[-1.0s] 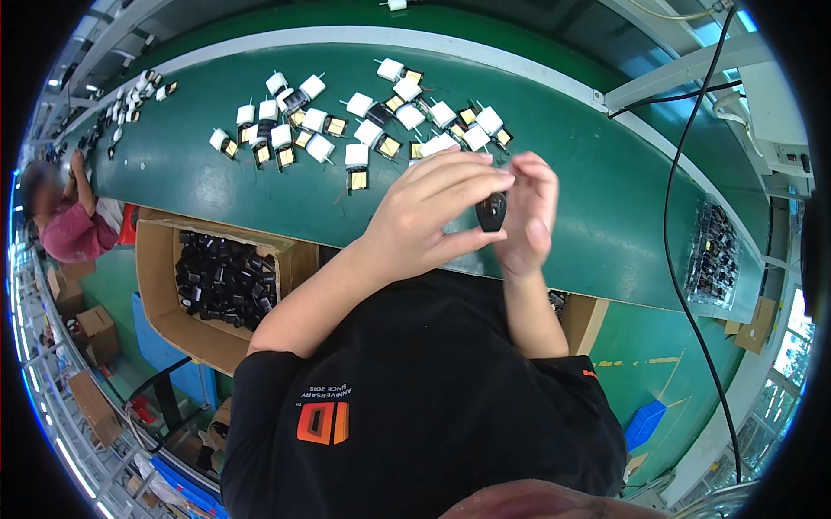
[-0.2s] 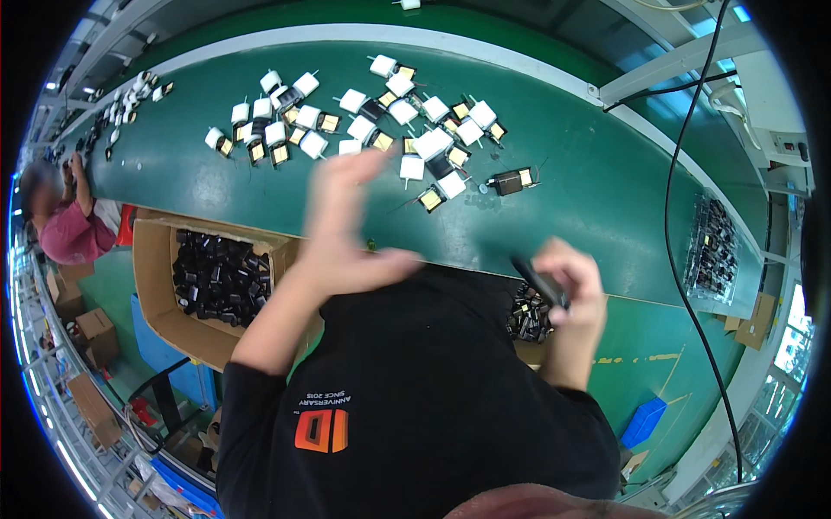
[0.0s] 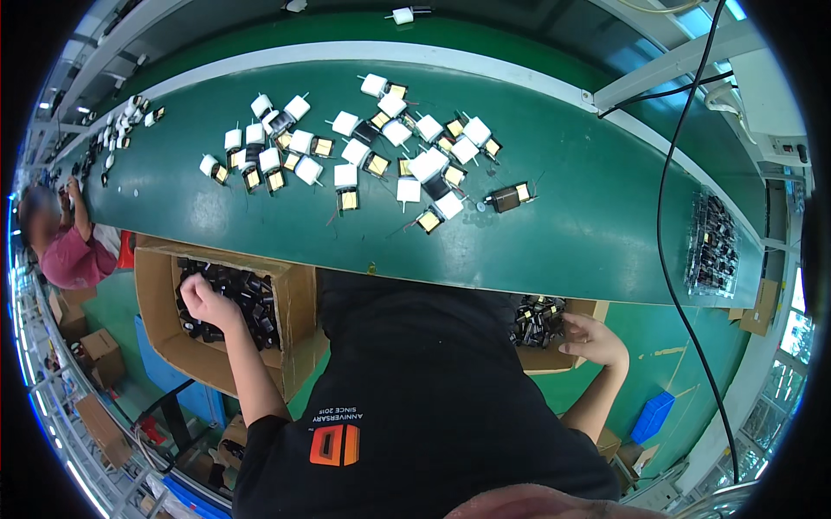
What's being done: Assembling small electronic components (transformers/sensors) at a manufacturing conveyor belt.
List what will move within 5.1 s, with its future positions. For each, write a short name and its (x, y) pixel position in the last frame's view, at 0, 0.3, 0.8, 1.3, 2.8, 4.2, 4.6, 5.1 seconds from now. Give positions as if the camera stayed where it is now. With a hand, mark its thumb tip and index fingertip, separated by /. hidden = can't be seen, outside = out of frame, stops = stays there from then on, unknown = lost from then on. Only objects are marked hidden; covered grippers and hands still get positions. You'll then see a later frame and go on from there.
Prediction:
white-capped transformer component: (408, 16) (408, 16) (434, 18) (383, 156) (477, 226) hidden hidden hidden
dark plastic housing: hidden hidden hidden (277, 245) (390, 219) (492, 245) (498, 248) (495, 239)
left hand: (206, 273)/(208, 269) (281, 287)/(277, 280) (282, 288)/(277, 287) (311, 229)/(288, 233) (376, 223)/(369, 186) (479, 265)/(499, 221) (483, 268)/(505, 223) (479, 254)/(503, 216)
right hand: (565, 343)/(563, 321) (503, 97)/(501, 83) (436, 26)/(430, 14) (405, 132)/(389, 134) (466, 236)/(475, 203) (500, 217)/(479, 185) (511, 217)/(485, 190) (519, 219)/(473, 179)

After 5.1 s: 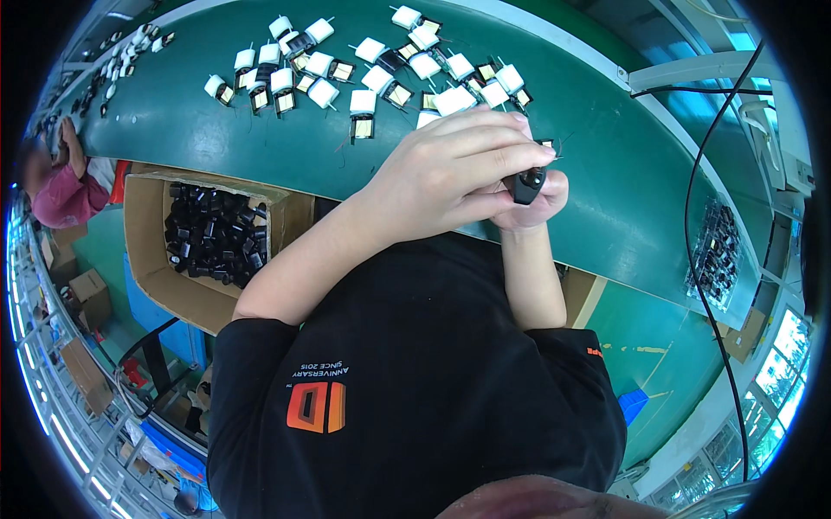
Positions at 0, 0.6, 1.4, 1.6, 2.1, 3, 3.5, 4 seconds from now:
white-capped transformer component: hidden hidden outside outside outside (464, 179) (499, 171) (489, 132)
dark plastic housing: hidden hidden hidden hidden hidden (376, 173) (438, 170) (429, 145)
left hand: (504, 196)/(541, 157) (517, 216)/(507, 109) (272, 227)/(268, 212) (271, 223)/(264, 214) (269, 221)/(268, 211) (389, 199)/(395, 135) (454, 196)/(458, 137) (449, 174)/(438, 117)
right hand: (552, 167)/(506, 119) (526, 217)/(508, 138) (550, 135)/(544, 134) outside outside (456, 207)/(484, 161) (483, 192)/(503, 155) (521, 165)/(536, 100)

